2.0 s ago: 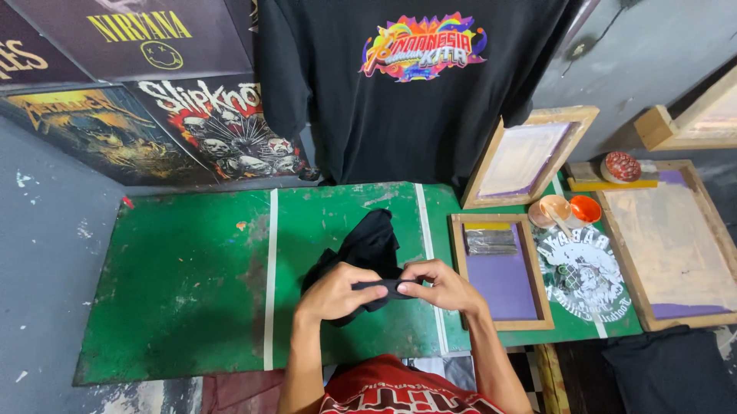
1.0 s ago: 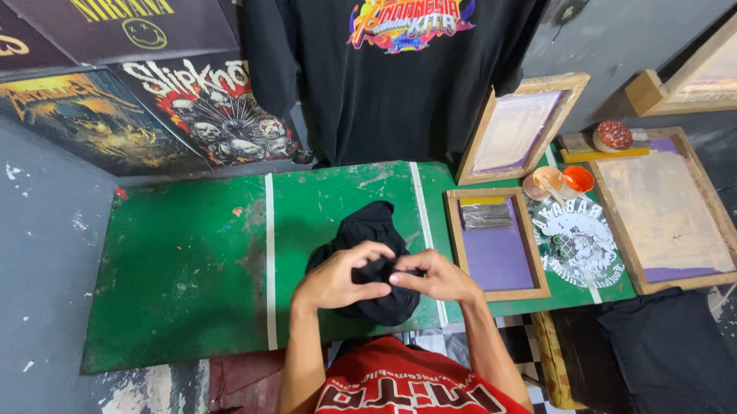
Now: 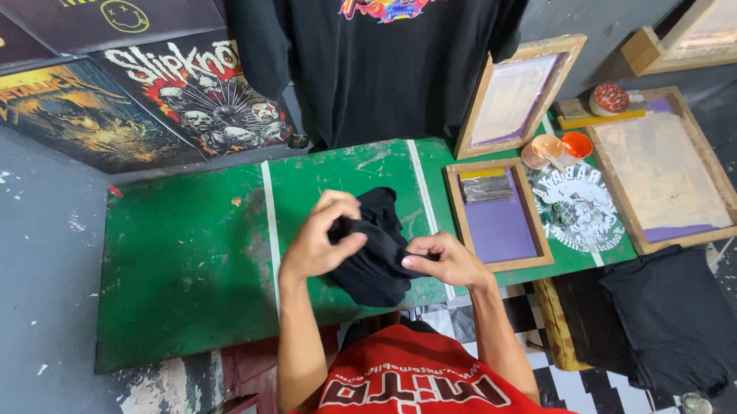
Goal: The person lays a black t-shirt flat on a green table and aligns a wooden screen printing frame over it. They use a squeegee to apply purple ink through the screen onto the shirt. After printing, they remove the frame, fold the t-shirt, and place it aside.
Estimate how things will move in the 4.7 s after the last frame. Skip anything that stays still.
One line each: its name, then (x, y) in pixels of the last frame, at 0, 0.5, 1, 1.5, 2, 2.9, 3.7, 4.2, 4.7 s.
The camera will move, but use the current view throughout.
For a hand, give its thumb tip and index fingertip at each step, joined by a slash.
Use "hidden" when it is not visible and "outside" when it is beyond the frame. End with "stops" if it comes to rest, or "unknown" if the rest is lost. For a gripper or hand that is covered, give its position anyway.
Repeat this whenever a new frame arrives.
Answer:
black t-shirt: (373, 247) (367, 233) (359, 234) (389, 221) (442, 184) (423, 185) (393, 187) (351, 221) (388, 210)
left hand: (365, 237)/(358, 225) (347, 191)/(351, 191) (334, 178)/(334, 190) (398, 217)/(382, 192) (411, 229)/(401, 203) (362, 185)/(364, 189) (278, 223)/(272, 206) (400, 197)/(404, 193) (396, 204)/(393, 204)
right hand: (403, 263)/(409, 270) (408, 254)/(420, 264) (399, 252)/(415, 263) (403, 211)/(391, 189) (465, 199)/(479, 145) (443, 176)/(462, 116) (501, 146)/(542, 110) (416, 185)/(420, 144) (422, 176)/(416, 170)

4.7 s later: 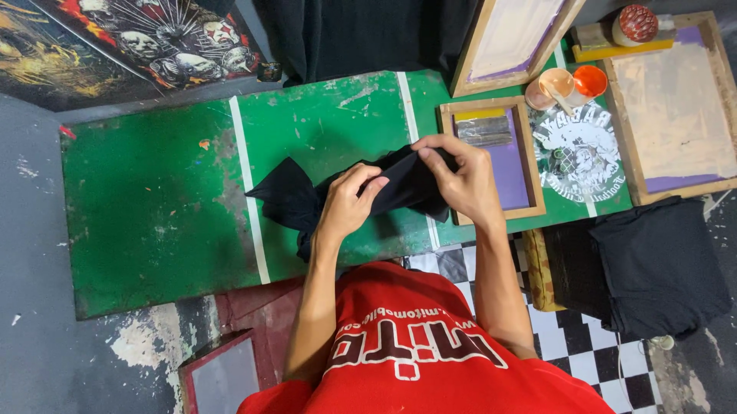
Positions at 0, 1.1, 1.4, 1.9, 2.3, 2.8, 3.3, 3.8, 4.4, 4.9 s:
black t-shirt: (374, 187) (344, 187) (360, 185) (365, 185) (372, 190) (373, 194) (373, 199) (375, 204) (374, 210) (374, 201)
left hand: (385, 178)/(381, 176) (377, 195)/(381, 195) (371, 197)/(376, 196) (363, 196)/(370, 194) (362, 200)/(366, 198) (359, 199)/(361, 201) (361, 201)/(362, 195) (356, 203)/(361, 199) (356, 206)/(353, 173) (348, 202)/(353, 190)
right hand: (416, 150)/(409, 143) (394, 191)/(392, 186) (392, 195)/(391, 176) (395, 188)/(391, 181) (386, 185)/(384, 187) (382, 192)/(382, 187) (380, 184)/(377, 186) (381, 192)/(383, 193) (367, 206)/(370, 209) (387, 170)/(380, 161)

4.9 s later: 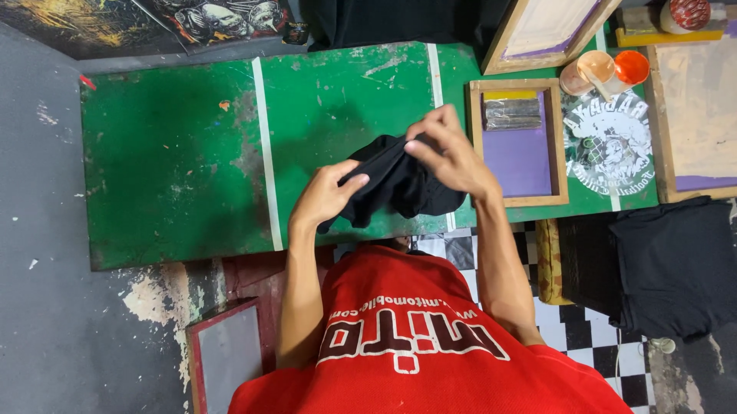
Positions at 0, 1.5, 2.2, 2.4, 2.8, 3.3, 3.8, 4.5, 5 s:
black t-shirt: (391, 178) (410, 135) (381, 127) (399, 139) (384, 130) (401, 125) (396, 124) (395, 126) (411, 125)
left hand: (363, 177)/(370, 165) (408, 189)/(401, 133) (308, 121)/(344, 113) (345, 181)/(351, 172) (345, 139)/(344, 122) (371, 161)/(365, 142) (391, 158)/(381, 129) (357, 145)/(353, 134) (362, 148)/(367, 135)
right hand: (408, 146)/(402, 136) (423, 152)/(411, 135) (458, 125)/(416, 126) (413, 147)/(412, 159) (400, 161)/(401, 162) (398, 145)/(397, 141) (396, 158)/(400, 148) (428, 120)/(425, 116) (455, 163)/(438, 141)

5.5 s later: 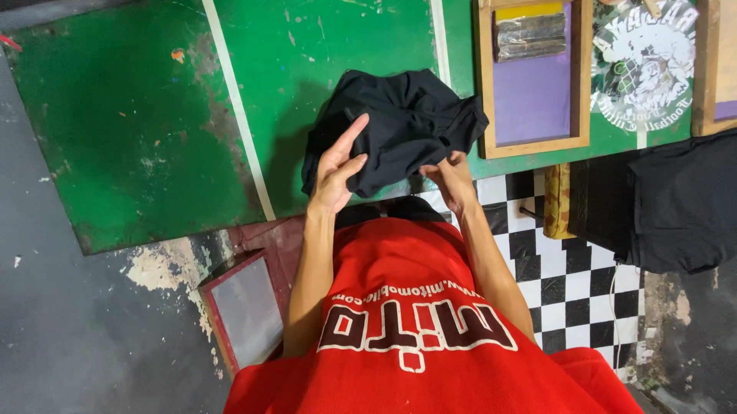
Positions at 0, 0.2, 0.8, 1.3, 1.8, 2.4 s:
black t-shirt: (397, 127) (396, 135) (388, 122) (390, 126) (396, 130) (353, 155)
left hand: (365, 158)/(361, 121) (371, 171)/(360, 117) (368, 153)/(369, 133) (356, 153)/(351, 129) (339, 153)/(334, 118) (403, 172)/(419, 142)
right hand: (432, 148)/(444, 155) (428, 146)/(426, 154) (372, 144)/(390, 149) (388, 128)/(415, 141) (429, 174)/(430, 180) (378, 145)/(403, 135)

